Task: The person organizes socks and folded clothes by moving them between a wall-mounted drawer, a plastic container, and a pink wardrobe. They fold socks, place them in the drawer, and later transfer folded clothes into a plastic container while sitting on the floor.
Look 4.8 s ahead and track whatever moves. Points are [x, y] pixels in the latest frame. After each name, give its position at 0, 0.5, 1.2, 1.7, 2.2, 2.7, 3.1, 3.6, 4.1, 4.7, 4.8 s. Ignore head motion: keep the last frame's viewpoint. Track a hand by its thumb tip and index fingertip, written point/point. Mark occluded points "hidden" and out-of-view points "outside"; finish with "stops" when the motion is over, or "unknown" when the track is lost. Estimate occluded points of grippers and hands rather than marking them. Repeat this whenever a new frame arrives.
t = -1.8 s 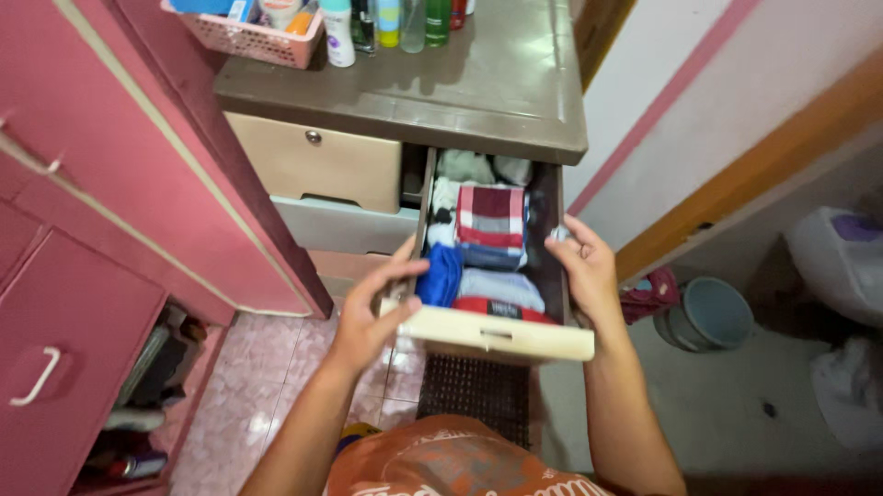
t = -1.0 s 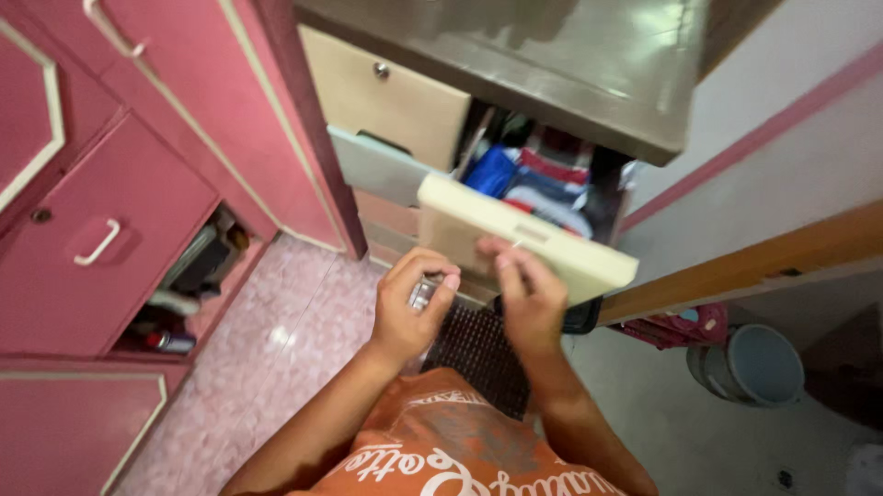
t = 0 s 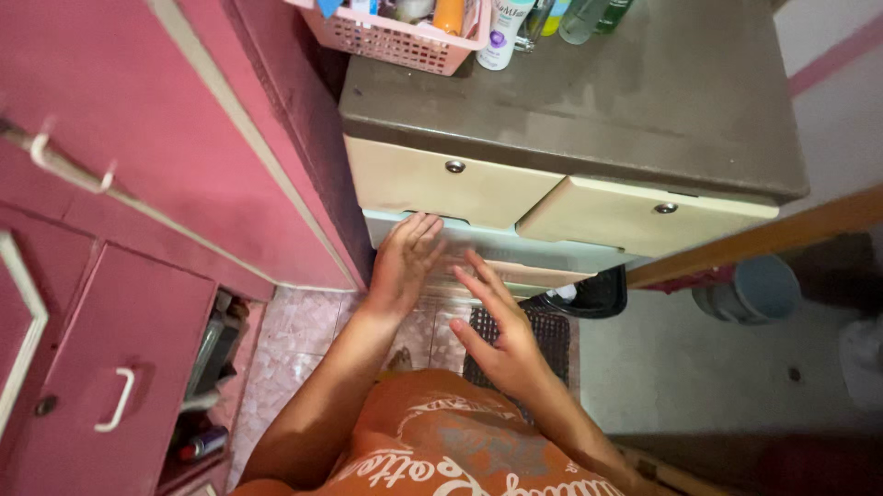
beige small drawer with lock: [448, 186] [444, 240] [436, 284] [431, 296] [438, 291] [447, 306] [450, 292] [449, 210] [458, 219] stops
pale blue wide drawer: [510, 248] [510, 248] [510, 248] [510, 248] [510, 248] [510, 248] [510, 248] [510, 248] [510, 248] [516, 312] [510, 320]
left hand: [410, 221]/[420, 209] [404, 303]/[410, 294] [390, 361]/[404, 346] [388, 366]/[406, 353] [396, 368]/[415, 364] [411, 381]/[419, 347] [418, 348]/[428, 324] [428, 220]/[441, 220] [468, 265]/[475, 265] [480, 332]/[480, 319] [478, 351]/[478, 339]
right hand: [452, 326]/[453, 271] [467, 370]/[459, 335] [487, 455]/[472, 432] [476, 475]/[464, 446] [481, 480]/[468, 453] outside/[494, 470] [501, 483]/[488, 456] [540, 466]/[530, 436] [558, 470]/[550, 441] [587, 487]/[577, 454] [575, 481]/[564, 450]

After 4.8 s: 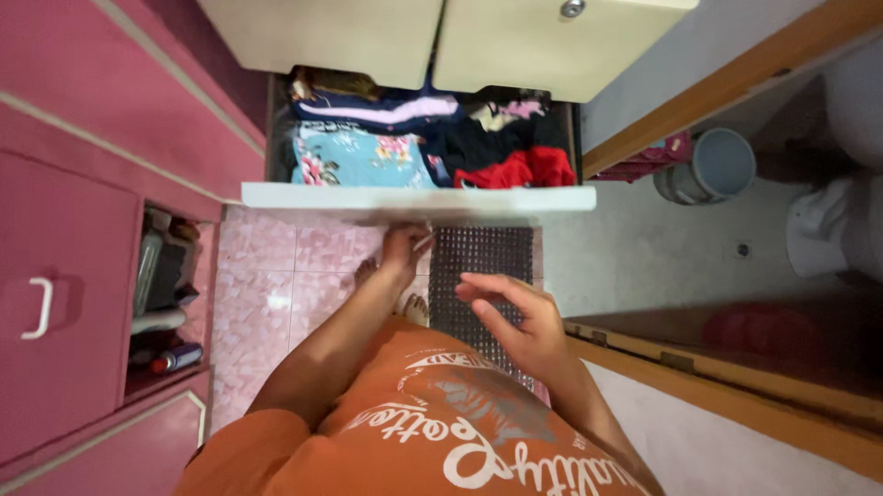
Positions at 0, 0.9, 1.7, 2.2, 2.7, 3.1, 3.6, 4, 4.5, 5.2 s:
pale blue wide drawer: [421, 168] [412, 189] [407, 111] stops
peach wide drawer: [453, 144] [453, 144] [453, 144] [453, 144] [392, 121] [396, 162] [406, 192] [407, 190] [402, 154] [386, 159]
left hand: [419, 231]/[419, 220] [424, 263]/[418, 262] [433, 107]/[423, 123] [406, 160]/[409, 162] [414, 156]/[412, 150] [408, 210]/[407, 203] [391, 251]/[389, 240] [348, 236]/[347, 224] [350, 168]/[355, 168] [336, 191]/[341, 189]
right hand: [478, 306]/[468, 279] [437, 298]/[427, 265] [480, 290]/[472, 263] [478, 294]/[472, 268] [491, 313]/[487, 293] [444, 249]/[441, 217] [443, 251]/[444, 221] [472, 237]/[464, 237] [485, 166]/[469, 165] [413, 184]/[402, 179]

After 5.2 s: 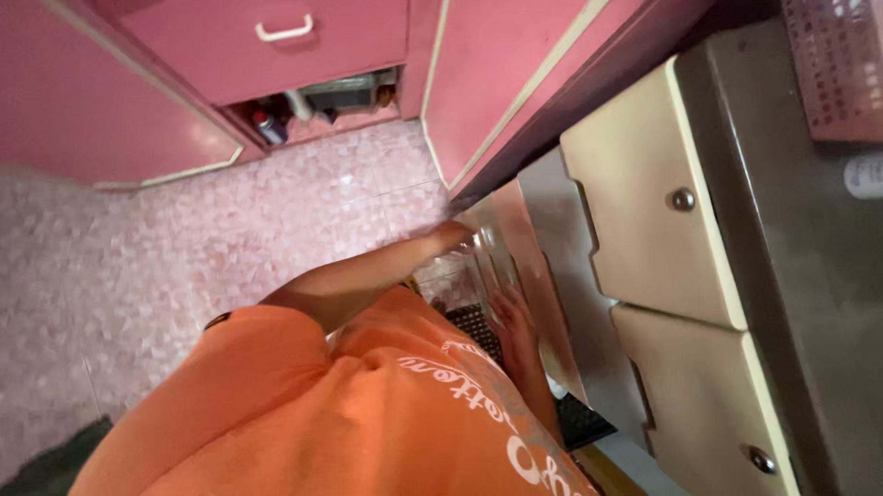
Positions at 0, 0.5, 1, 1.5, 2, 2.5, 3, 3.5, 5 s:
tall pink wardrobe door: [97, 103] [97, 103] [97, 103] [97, 103] [97, 103] [97, 103] outside outside outside
left hand: [474, 233]/[477, 234] [399, 287]/[405, 285] [276, 313]/[280, 300] [77, 332]/[71, 297] outside outside outside outside [5, 442]/outside
right hand: [509, 304]/[508, 289] [469, 308]/[462, 291] [329, 306]/[321, 287] [125, 319]/[107, 286] [16, 99]/outside outside outside [155, 93]/[179, 72] [45, 419]/outside

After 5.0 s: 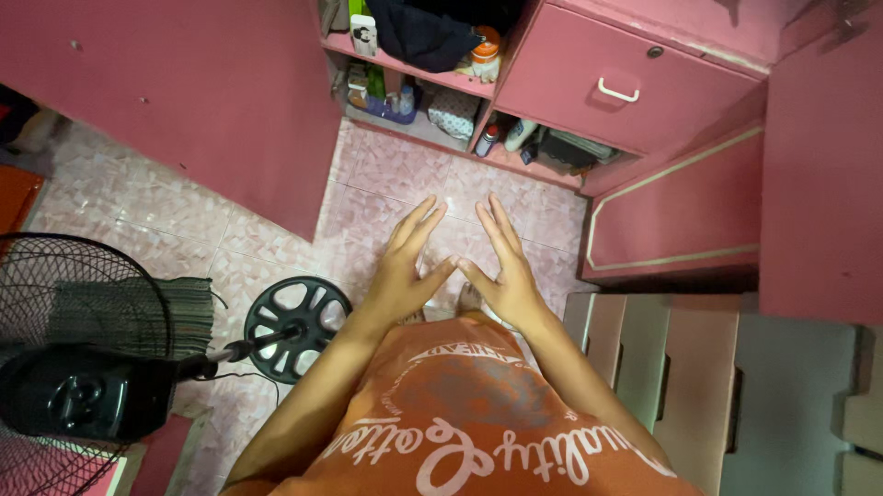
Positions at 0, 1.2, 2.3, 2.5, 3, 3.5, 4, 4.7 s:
tall pink wardrobe door: [179, 96] [179, 96] [179, 96] [179, 96] [179, 96] [229, 25] [336, 37] outside
left hand: [453, 264]/[443, 207] [506, 38]/[509, 3] [492, 95]/[485, 69] [457, 130]/[453, 104] [126, 202]/[38, 186] [185, 140]/[108, 115] [356, 253]/[320, 198] [651, 300]/[668, 234]
right hand: [460, 265]/[478, 206] [504, 53]/outside [516, 94]/[525, 40] [472, 139]/[474, 84] [365, 278]/[353, 229] [385, 300]/[378, 251] [424, 294]/[428, 240] [771, 304]/[832, 287]

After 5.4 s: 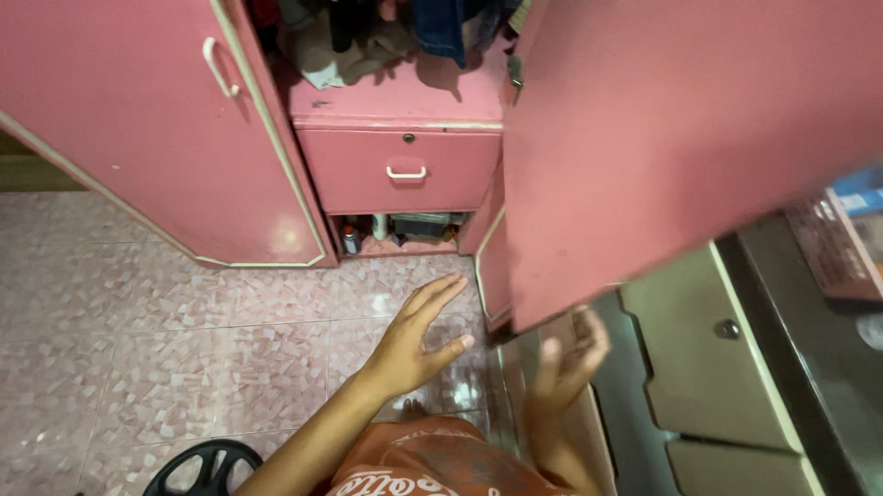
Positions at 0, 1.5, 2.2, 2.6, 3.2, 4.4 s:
left hand: [469, 344]/[464, 283] outside outside outside outside unknown
right hand: [551, 340]/[587, 313] outside outside outside outside outside

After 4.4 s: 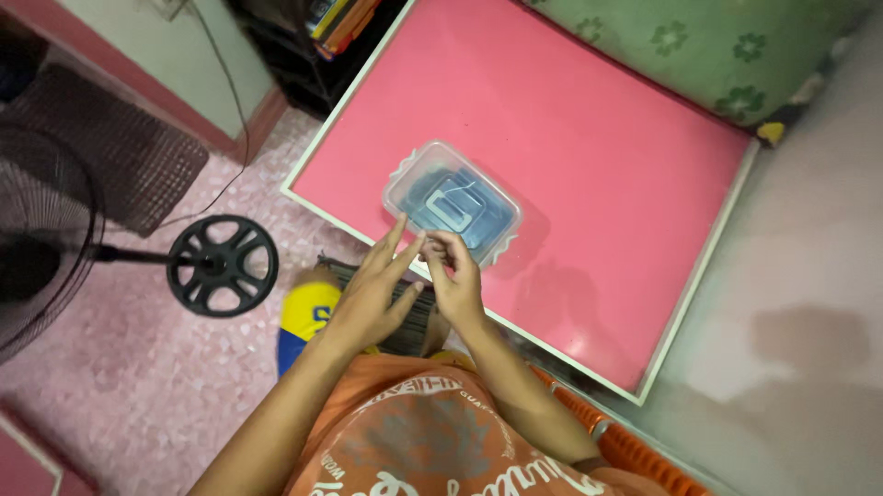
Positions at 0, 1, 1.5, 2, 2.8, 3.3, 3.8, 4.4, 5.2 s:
clear plastic container with lid: [451, 207] [451, 207] [455, 208] [456, 204] [457, 205] [455, 203] [449, 204] [438, 209] [496, 209]
left hand: [420, 289]/[421, 232] [452, 278]/[458, 227] [451, 275]/[454, 230] [448, 267]/[450, 231] [438, 265]/[436, 244] [432, 264]/[429, 249] [426, 262]/[426, 249] [429, 266]/[423, 252] [438, 235]/[436, 222]
right hand: [430, 249]/[429, 235] [501, 239]/[508, 244] [509, 247]/[504, 247] [500, 230]/[505, 242] [498, 233]/[510, 237] [403, 194]/[411, 164] [397, 181]/[401, 149] [395, 176]/[401, 145] [533, 184]/[557, 173]

